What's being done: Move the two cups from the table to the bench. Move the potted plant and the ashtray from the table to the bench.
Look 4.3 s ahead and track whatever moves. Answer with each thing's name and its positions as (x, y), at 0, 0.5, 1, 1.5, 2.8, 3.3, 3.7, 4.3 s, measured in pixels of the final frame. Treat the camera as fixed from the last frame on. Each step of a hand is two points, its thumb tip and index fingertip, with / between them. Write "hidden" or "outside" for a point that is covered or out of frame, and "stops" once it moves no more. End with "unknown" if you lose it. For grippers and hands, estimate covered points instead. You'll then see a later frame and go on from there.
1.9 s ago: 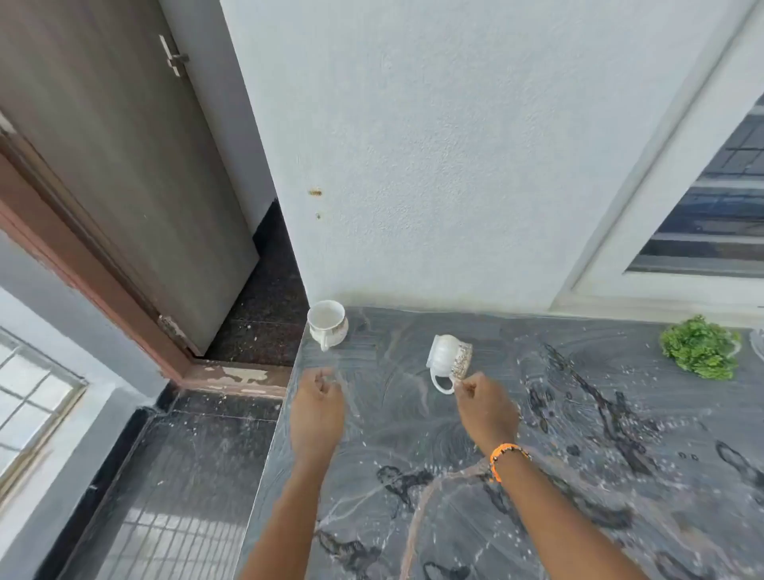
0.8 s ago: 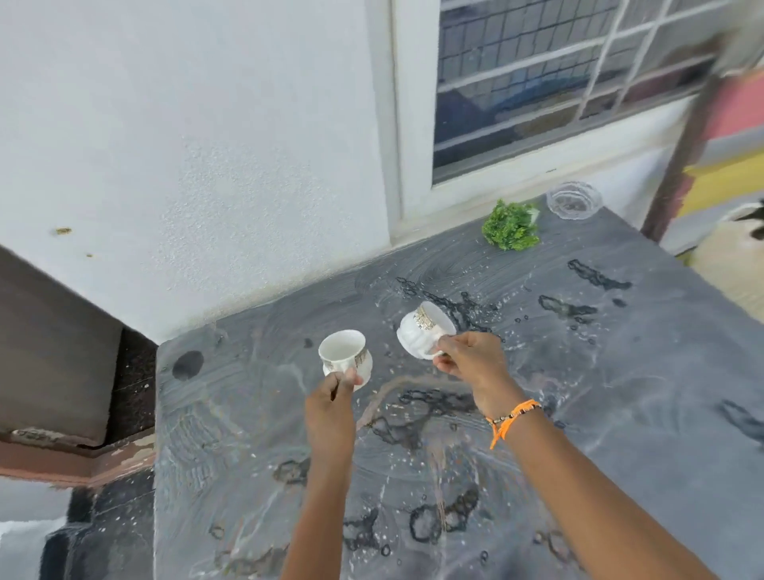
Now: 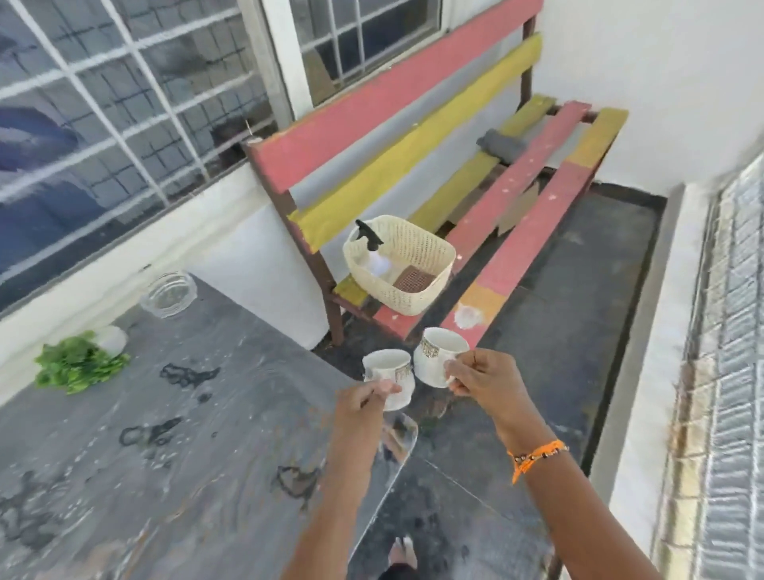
white cup with gold pattern: (389, 377) (449, 304) (458, 309) (460, 323) stops
white cup with gold pattern: (439, 356) (483, 291) (476, 296) (477, 306) stops
small green plant in white pot: (81, 360) (81, 360) (81, 360) (81, 360) (81, 360) (81, 360) (76, 352) (124, 354)
clear glass ashtray: (168, 293) (168, 293) (168, 293) (168, 293) (168, 293) (168, 293) (174, 297) (186, 317)
left hand: (384, 385)/(402, 391) (456, 313)/(454, 317) (463, 325)/(463, 331) (471, 341)/(470, 341) (252, 380)/(254, 366) (104, 348)/(111, 369) (88, 361)/(97, 366) (111, 377)/(96, 375)
right hand: (446, 362)/(449, 380) (489, 308)/(500, 307) (488, 311)/(494, 305) (489, 318)/(493, 320) (276, 347)/(278, 350) (175, 319)/(158, 302) (178, 328)/(162, 309) (192, 315)/(191, 303)

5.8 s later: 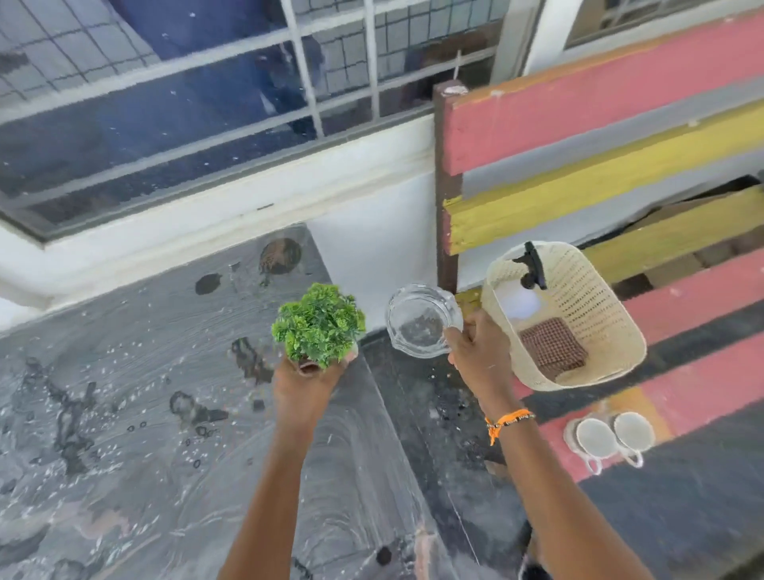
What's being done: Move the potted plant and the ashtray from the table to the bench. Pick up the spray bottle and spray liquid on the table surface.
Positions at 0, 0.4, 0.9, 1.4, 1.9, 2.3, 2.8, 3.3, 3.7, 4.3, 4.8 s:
small green plant in white pot: (318, 326) (617, 356) (679, 388) (673, 390) (682, 393) (701, 393) (703, 394) (703, 394) (703, 394) hidden hidden
clear glass ashtray: (423, 321) (681, 377) (715, 395) (698, 394) (701, 392) (715, 383) (715, 383) (715, 383) (715, 383) hidden hidden
white spray bottle with black trigger: (521, 291) (521, 291) (521, 291) (521, 291) (521, 291) (521, 291) (521, 291) (524, 302) (550, 321) outside outside
left hand: (352, 355)/(335, 343) (643, 396)/(603, 351) (703, 417)/(674, 394) (676, 401)/(662, 390) (694, 417)/(676, 389) (697, 411)/(672, 386) (576, 355)/(572, 342) (566, 364)/(565, 355) (546, 378)/(553, 361) outside outside
right hand: (448, 327)/(456, 331) (725, 393)/(728, 389) (751, 410)/(750, 406) (732, 408)/(725, 397) (739, 416)/(736, 407) (738, 394)/(728, 386) (588, 311)/(578, 303) (538, 294)/(527, 289) (562, 313)/(563, 305) outside outside

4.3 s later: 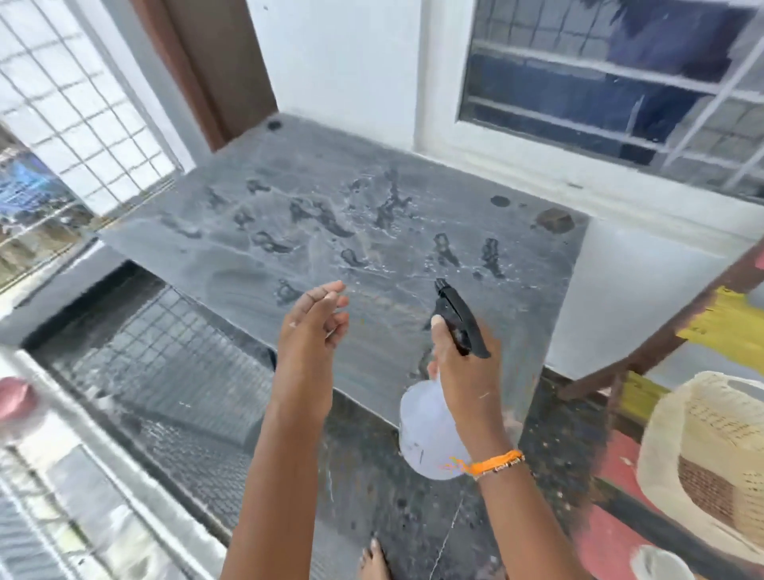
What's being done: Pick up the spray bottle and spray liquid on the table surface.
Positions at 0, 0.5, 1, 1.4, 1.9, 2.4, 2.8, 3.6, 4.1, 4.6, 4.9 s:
white spray bottle with black trigger: (437, 407) (296, 295) (277, 206) (257, 200) (268, 206) (312, 242) (393, 284) (316, 283) (168, 295) (196, 331) (212, 351)
left hand: (334, 295)/(346, 285) (210, 229)/(219, 218) (222, 172)/(228, 170) (230, 150)/(235, 155) (264, 175)/(268, 178) (305, 197)/(305, 202) (368, 242)/(363, 245) (299, 241)/(300, 238) (166, 277)/(159, 261) (201, 302)/(215, 274) (215, 309)/(225, 278)
right hand: (434, 318)/(436, 332) (284, 220)/(281, 239) (248, 156)/(265, 172) (259, 136)/(260, 162) (289, 160)/(279, 167) (344, 195)/(336, 198) (441, 232)/(431, 236) (336, 228)/(330, 231) (169, 230)/(171, 242) (233, 268)/(227, 280) (255, 297)/(254, 300)

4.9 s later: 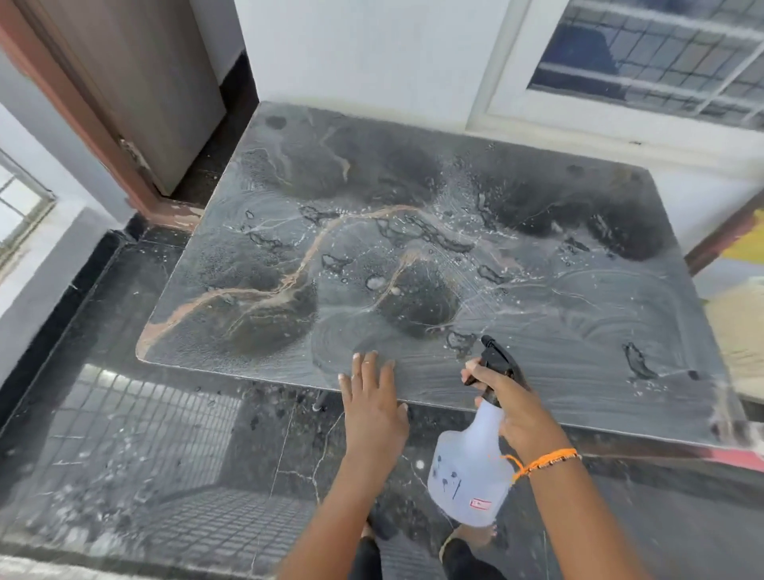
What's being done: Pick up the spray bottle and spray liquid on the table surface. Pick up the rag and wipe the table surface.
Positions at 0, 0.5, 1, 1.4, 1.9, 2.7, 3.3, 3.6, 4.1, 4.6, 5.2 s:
white spray bottle with black trigger: (473, 457) (647, 510) (752, 478) outside outside outside (763, 326) (763, 326) (763, 326) (763, 326) hidden
red checkered rag: outside outside outside outside outside outside outside outside outside (685, 415) (465, 302)
left hand: (399, 396)/(388, 352) (556, 433)/(565, 384) (645, 427)/(657, 382) outside outside outside outside outside outside (680, 380)/(704, 391) (428, 330)/(425, 319)
right hand: (465, 367)/(467, 371) (634, 411)/(647, 427) (735, 372)/(747, 383) outside outside outside outside/(763, 359) outside outside (699, 381)/(694, 382) (464, 279)/(455, 266)

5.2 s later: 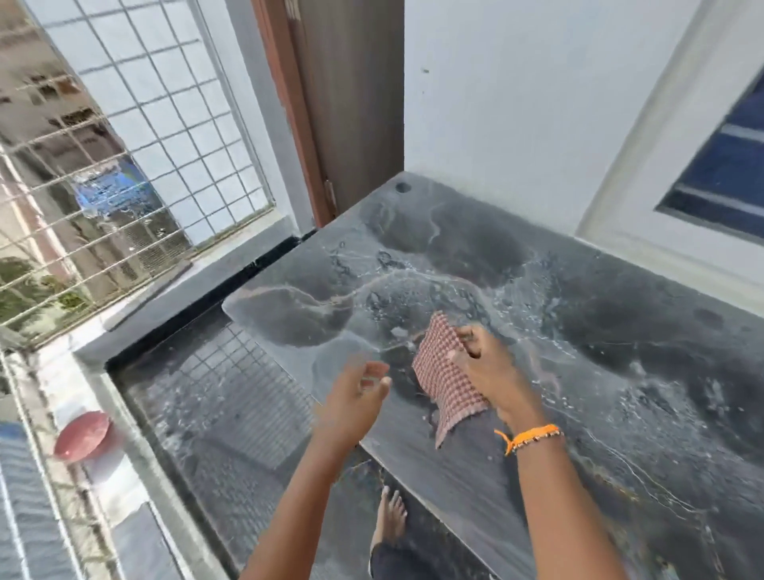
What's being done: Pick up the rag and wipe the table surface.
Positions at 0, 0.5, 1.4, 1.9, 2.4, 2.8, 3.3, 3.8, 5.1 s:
red checkered rag: (448, 377) (393, 283) (350, 243) (359, 257) (438, 229) (384, 217) (446, 218) (407, 192) (452, 260)
left hand: (386, 376)/(390, 367) (363, 290)/(365, 284) (305, 248)/(307, 231) (305, 252)/(313, 227) (334, 233)/(338, 210) (335, 234)/(339, 213) (360, 239)/(353, 213) (361, 241)/(355, 215) (383, 277)/(381, 236)
right hand: (449, 351)/(447, 336) (410, 255)/(407, 255) (331, 235)/(343, 223) (342, 250)/(359, 236) (424, 220)/(441, 210) (363, 211)/(369, 193) (434, 206)/(450, 196) (389, 182)/(395, 170) (436, 258)/(442, 238)

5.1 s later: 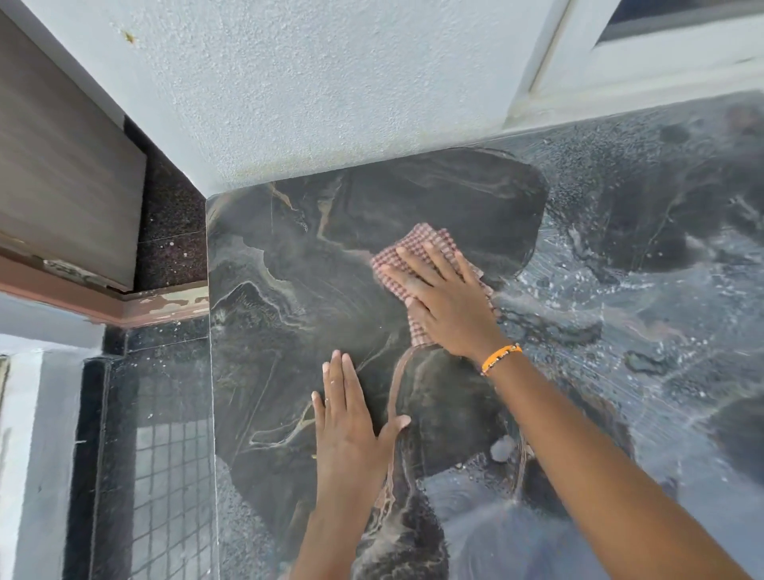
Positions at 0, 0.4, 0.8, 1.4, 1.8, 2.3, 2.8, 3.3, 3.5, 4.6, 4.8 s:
red checkered rag: (430, 282) (515, 326) (415, 398) (515, 430) (540, 331) (674, 365) (614, 225) (579, 259) (535, 204) (584, 158) (678, 158)
left hand: (405, 404)/(335, 352) (364, 400)/(327, 356) (377, 424)/(342, 373) (392, 446)/(387, 393) (484, 416)/(449, 362) (552, 358)/(518, 315) (548, 324)/(513, 287) (549, 328)/(507, 285) (559, 306)/(504, 264) (582, 302)/(519, 249) (584, 304)/(520, 248)
right hand: (412, 298)/(391, 263) (481, 319)/(490, 278) (390, 420)/(370, 379) (473, 430)/(481, 380) (513, 347)/(497, 305) (629, 368)/(631, 319) (591, 238)/(574, 204) (550, 275)/(538, 233) (518, 219)/(497, 189) (560, 166)/(550, 135) (653, 152)/(654, 122)

